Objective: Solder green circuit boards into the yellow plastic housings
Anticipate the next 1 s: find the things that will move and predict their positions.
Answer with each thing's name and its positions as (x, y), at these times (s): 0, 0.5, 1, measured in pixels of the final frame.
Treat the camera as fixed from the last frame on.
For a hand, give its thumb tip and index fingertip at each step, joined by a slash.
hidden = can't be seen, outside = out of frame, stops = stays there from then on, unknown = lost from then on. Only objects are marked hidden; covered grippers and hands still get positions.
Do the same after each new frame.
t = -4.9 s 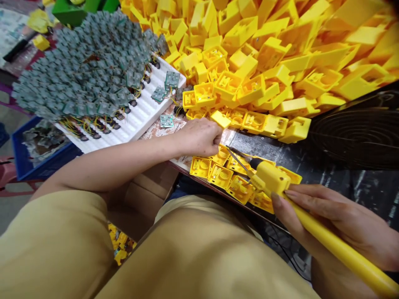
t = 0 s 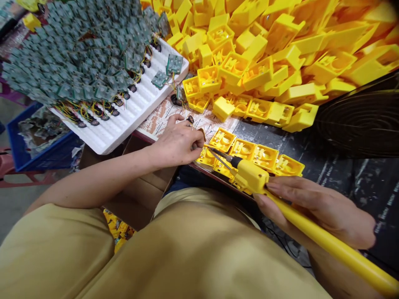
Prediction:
yellow soldering gun: hidden (241, 177) (259, 179)

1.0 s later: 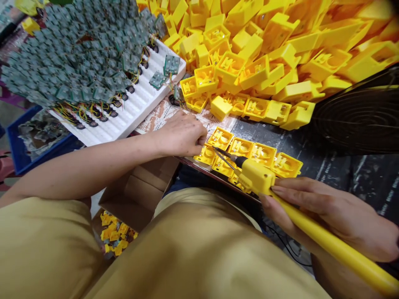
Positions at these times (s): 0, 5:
yellow soldering gun: (257, 177) (243, 175)
right hand: (270, 196)/(271, 195) (250, 187)/(257, 192)

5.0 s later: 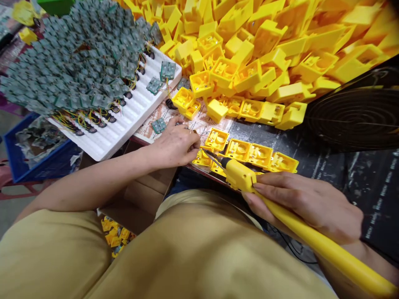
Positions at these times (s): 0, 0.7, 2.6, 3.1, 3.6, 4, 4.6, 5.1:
yellow soldering gun: (241, 176) (260, 176) hidden (341, 185) (313, 184) (286, 174) (307, 178) (314, 178)
green circuit board with wires: (158, 125) (159, 126) (178, 154) hidden hidden hidden hidden hidden
left hand: (195, 148)/(193, 151) (195, 149)/(193, 152) (167, 133)/(169, 133) (218, 136)/(219, 140) (225, 140)/(222, 141) stops
right hand: (247, 188)/(254, 192) (269, 192)/(272, 191) unknown

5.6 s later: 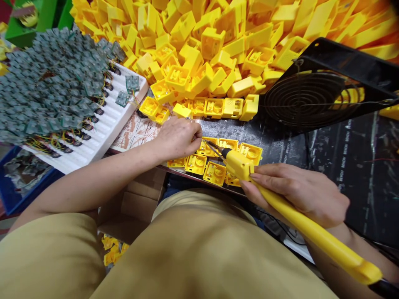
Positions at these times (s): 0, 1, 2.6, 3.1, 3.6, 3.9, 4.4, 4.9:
yellow soldering gun: (239, 166) hidden hidden hidden hidden (278, 129) (243, 143) (242, 144)
green circuit board with wires: (132, 83) (132, 83) (132, 83) (132, 83) (108, 50) (111, 57) (176, 154) (167, 146)
left hand: (196, 138)/(194, 138) (196, 141)/(197, 144) (197, 147)/(196, 151) (187, 128)/(193, 125) (115, 58)/(111, 51) (112, 61)/(119, 47) (169, 155)/(171, 147) (169, 132)/(170, 133)

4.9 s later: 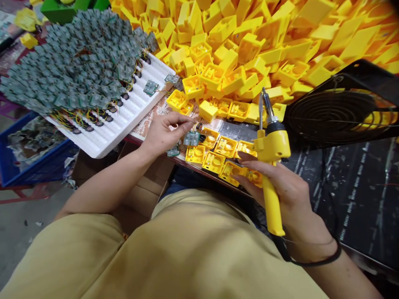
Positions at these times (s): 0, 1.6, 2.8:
yellow soldering gun: (272, 146) hidden (282, 187)
left hand: (198, 125)/(195, 127) (208, 156)/(205, 158) (211, 152)/(206, 155)

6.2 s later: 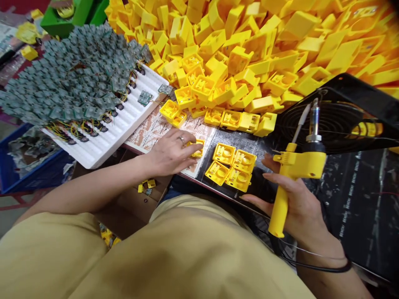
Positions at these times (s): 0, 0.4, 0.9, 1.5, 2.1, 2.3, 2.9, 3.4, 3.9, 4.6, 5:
yellow soldering gun: (301, 164) (296, 162) (300, 161) (297, 161) (306, 161) (300, 164) (285, 161) (260, 153) (245, 151) (227, 145) (232, 147)
yellow plastic housing: (196, 148) (196, 141) (209, 147) stops
yellow plastic housing: (170, 110) (170, 110) (173, 110) (201, 164) stops
yellow plastic housing: (178, 119) (178, 119) (181, 119) (197, 126) stops
green circuit board with wires: (145, 98) (145, 98) (145, 98) (145, 98) (142, 99) (142, 99) (140, 100) (152, 110) (151, 111) (156, 116) (156, 125)
left hand: (197, 153)/(200, 142) (197, 151)/(202, 134) (175, 117)/(168, 101) (190, 150)/(190, 129) (154, 92)/(168, 88) (150, 96)/(158, 97) (156, 79)/(155, 73) (165, 153)/(172, 148) (164, 149)/(166, 140) (168, 149)/(169, 153) (187, 158)/(188, 160)
right hand: (244, 193)/(261, 174) (241, 191)/(257, 173) (247, 187)/(260, 172) (245, 184)/(257, 171) (255, 179)/(266, 169) (253, 181)/(264, 172) (245, 179)/(249, 171) (225, 178)/(228, 169) (216, 175)/(216, 170) (206, 173)/(206, 165) (205, 177)/(208, 169)

